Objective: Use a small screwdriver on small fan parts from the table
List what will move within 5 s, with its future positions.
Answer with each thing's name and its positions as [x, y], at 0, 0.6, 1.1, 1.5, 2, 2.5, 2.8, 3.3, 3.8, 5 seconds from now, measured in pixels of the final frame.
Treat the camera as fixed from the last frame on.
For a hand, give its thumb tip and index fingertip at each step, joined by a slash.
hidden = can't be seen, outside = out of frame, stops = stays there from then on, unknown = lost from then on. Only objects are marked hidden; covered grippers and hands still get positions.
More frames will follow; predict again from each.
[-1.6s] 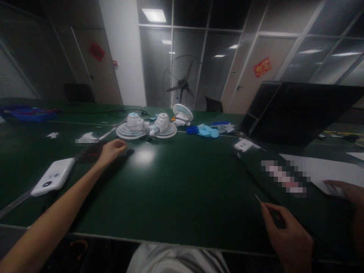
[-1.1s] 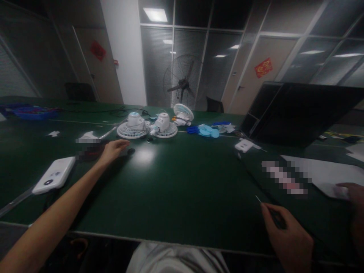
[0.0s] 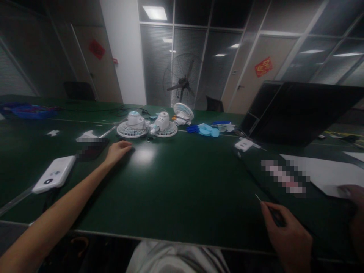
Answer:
small black-handled screwdriver: [274, 215] [221, 197] [194, 177] [192, 181] [195, 177] stops
small black fan part: [130, 150] [149, 159] [176, 173] [176, 179] [176, 178] [152, 157] [170, 184] [136, 149] stops
left hand: [132, 148]/[131, 145] [151, 158]/[149, 159] [176, 173]/[177, 173] [178, 184]/[180, 180] [177, 181]/[180, 179] [155, 160]/[155, 159] [168, 187]/[171, 183] [138, 151]/[137, 148] [132, 151]/[132, 150] [138, 146]/[135, 147]
right hand: [264, 206]/[265, 207] [217, 196]/[217, 197] [189, 177]/[188, 177] [187, 182]/[187, 181] [191, 177]/[188, 177] stops

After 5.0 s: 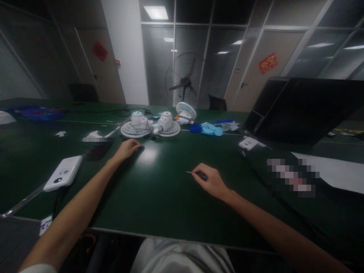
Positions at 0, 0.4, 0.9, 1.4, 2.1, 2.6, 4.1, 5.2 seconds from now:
small black fan part: [140, 148] [141, 148] [163, 159] [179, 176] [165, 157] [130, 144] hidden [178, 172]
left hand: [142, 146]/[139, 147] [143, 146]/[139, 147] [164, 161]/[164, 160] [181, 179]/[181, 177] [168, 161]/[169, 160] [132, 144]/[130, 146] unknown

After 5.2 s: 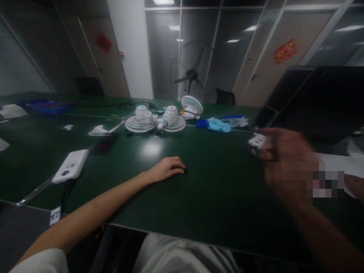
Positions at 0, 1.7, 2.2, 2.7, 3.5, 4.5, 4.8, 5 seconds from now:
small black-handled screwdriver: hidden hidden hidden [212, 149] [197, 153] [203, 145] stops
small black fan part: [183, 169] [141, 143] [139, 144] [153, 146] [180, 151] [161, 138] [150, 135] [150, 135]
left hand: [183, 172]/[187, 169] [142, 142]/[144, 141] [143, 142]/[141, 142] [154, 147]/[155, 143] [182, 153]/[185, 148] [159, 139]/[160, 138] [149, 135]/[148, 133] [149, 133]/[148, 132]

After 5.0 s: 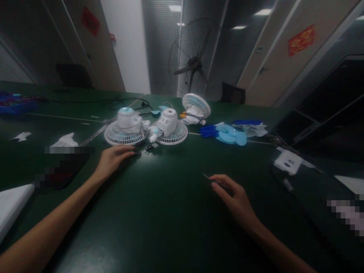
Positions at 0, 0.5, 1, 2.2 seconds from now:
small black-handled screwdriver: [220, 183] [219, 184] [218, 184] [204, 209]
small black fan part: [137, 155] [138, 154] [138, 154] [179, 199]
left hand: [134, 153]/[135, 149] [135, 150]/[138, 148] [136, 150]/[137, 144] [181, 205]/[189, 191]
right hand: [214, 184]/[210, 181] [214, 184]/[210, 181] [213, 183]/[209, 181] [200, 209]/[193, 204]

